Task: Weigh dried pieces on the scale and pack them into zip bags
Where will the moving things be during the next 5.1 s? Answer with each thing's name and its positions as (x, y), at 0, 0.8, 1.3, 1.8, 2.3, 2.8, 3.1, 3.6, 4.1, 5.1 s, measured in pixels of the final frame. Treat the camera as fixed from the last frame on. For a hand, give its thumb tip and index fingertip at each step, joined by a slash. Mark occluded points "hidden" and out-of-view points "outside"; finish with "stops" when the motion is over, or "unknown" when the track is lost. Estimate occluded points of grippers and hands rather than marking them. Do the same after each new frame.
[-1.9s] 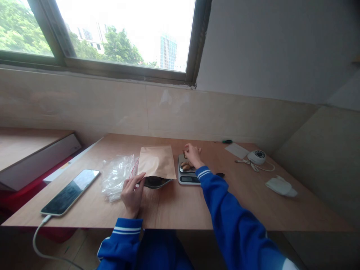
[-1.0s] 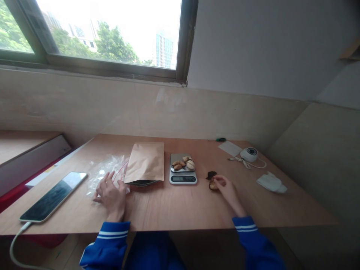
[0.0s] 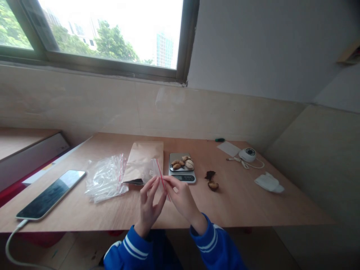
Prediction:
clear zip bag with red seal: (150, 173) (172, 175) (170, 179) (171, 181) (168, 184) (168, 183) (168, 184) (169, 182) (170, 184) (178, 185)
handful of pale dried pieces: (188, 163) (187, 160) (185, 161) (178, 160) (174, 172) (166, 191) (165, 192) (165, 191) (165, 195) (177, 190)
small bunch of tan dried pieces: (177, 164) (177, 164) (177, 164) hidden hidden hidden (178, 164) (174, 157) (175, 183) hidden
left hand: (162, 191)/(157, 180) (159, 175)/(159, 174) (158, 178)/(157, 175) (161, 177)/(159, 175) (161, 176)/(159, 176) (158, 176)/(157, 176) (158, 175)/(156, 176) (158, 175)/(155, 175) (160, 177)/(157, 178) (164, 172)/(165, 166)
right hand: (163, 181)/(156, 178) (187, 165)/(184, 155) (186, 162)/(183, 158) (174, 162)/(172, 159) (170, 180)/(165, 171) (168, 162)/(164, 158) (175, 166)/(173, 159) (177, 160)/(175, 156) (168, 186)/(181, 170) (191, 175)/(181, 171)

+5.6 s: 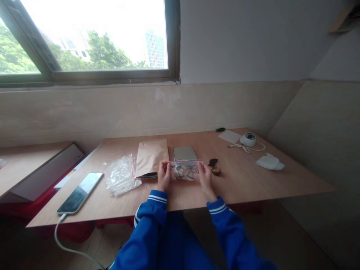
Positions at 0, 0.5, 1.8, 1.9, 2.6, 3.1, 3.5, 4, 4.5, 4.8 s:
clear zip bag with red seal: (184, 171) (186, 172) (185, 175) (186, 175) (186, 176) (186, 175) (185, 177) stops
handful of pale dried pieces: (184, 174) (186, 175) (186, 178) (186, 178) (186, 179) (187, 179) (186, 181) stops
right hand: (199, 163)/(196, 164) (202, 165)/(200, 165) (199, 165)/(196, 166) (198, 165)/(196, 166) (199, 165)/(197, 167) (199, 165)/(196, 168) (197, 166)/(195, 168) (192, 168)/(192, 168) stops

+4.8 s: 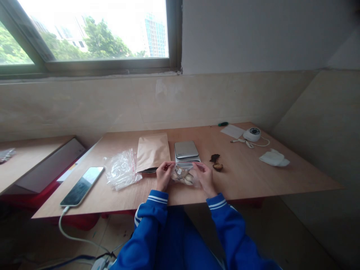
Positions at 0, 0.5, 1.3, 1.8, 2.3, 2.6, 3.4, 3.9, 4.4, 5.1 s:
right hand: (193, 164)/(193, 164) (192, 166)/(191, 166) (192, 166)/(193, 165) (191, 166)/(192, 166) (190, 168)/(189, 167) (188, 170)/(188, 170) (190, 164)/(189, 160) (181, 164)/(181, 166) (178, 164)/(180, 165) (185, 169)/(183, 168)

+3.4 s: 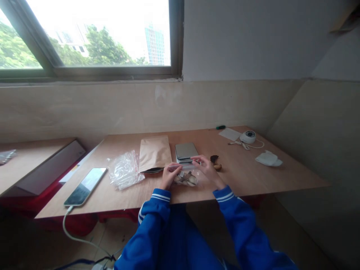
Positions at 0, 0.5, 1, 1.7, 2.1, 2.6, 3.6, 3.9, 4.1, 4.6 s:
clear zip bag with red seal: (187, 175) (184, 174) (181, 174) (184, 175) (184, 176) (185, 177) (184, 175) (190, 175) (202, 175) (221, 162)
round brown dried piece: (217, 167) (217, 167) (217, 167) (217, 167) (217, 167) (217, 167) (221, 161) (222, 159) (222, 158) (241, 155)
dark flat dried piece: (214, 158) (214, 158) (214, 158) (214, 158) (214, 158) (214, 158) (212, 160) (214, 159) (219, 158) (245, 157)
handful of pale dried pieces: (188, 178) (185, 178) (182, 177) (185, 178) (186, 180) (186, 180) (185, 179) (191, 179) (203, 180) (222, 163)
left hand: (182, 167)/(182, 167) (179, 166)/(179, 165) (177, 164)/(176, 165) (177, 165)/(178, 165) (179, 167)/(180, 165) (179, 167)/(179, 167) (168, 164)/(177, 166) (179, 167)/(182, 165) (190, 168)/(192, 161) (215, 165)/(215, 154)
right hand: (191, 163)/(190, 160) (182, 163)/(182, 166) (180, 164)/(181, 165) (186, 168)/(184, 167) (182, 166)/(183, 168) (183, 168)/(184, 169) (211, 163)/(210, 156) (213, 159)/(210, 157) (220, 156)/(217, 157) (245, 156)/(241, 156)

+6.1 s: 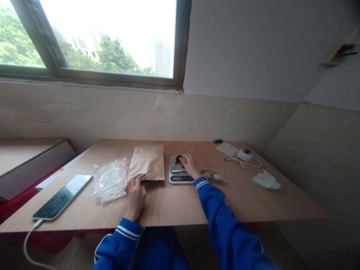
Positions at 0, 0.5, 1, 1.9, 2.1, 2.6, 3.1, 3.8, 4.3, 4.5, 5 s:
handful of tan and dark dried slices: hidden hidden hidden hidden hidden hidden hidden (157, 188) (179, 165) stops
left hand: (140, 186)/(146, 175) (136, 185)/(139, 173) (141, 181)/(143, 176) stops
right hand: (181, 157)/(181, 156) (206, 180)/(208, 171) (156, 193)/(150, 185) (154, 183)/(149, 176) (154, 184)/(150, 178) (154, 183)/(150, 178) (153, 189)/(148, 184) (163, 198)/(156, 192) (180, 167)/(180, 163) (180, 167)/(180, 162) (177, 166)/(178, 162)

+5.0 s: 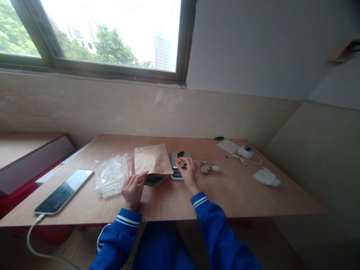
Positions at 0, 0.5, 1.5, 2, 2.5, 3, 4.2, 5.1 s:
right hand: (179, 163)/(180, 159) (174, 174)/(174, 169) (178, 163)/(176, 158) (178, 161)/(177, 158) (183, 163)/(181, 158) (188, 162)/(184, 157) (169, 188)/(161, 187) (158, 198)/(149, 196)

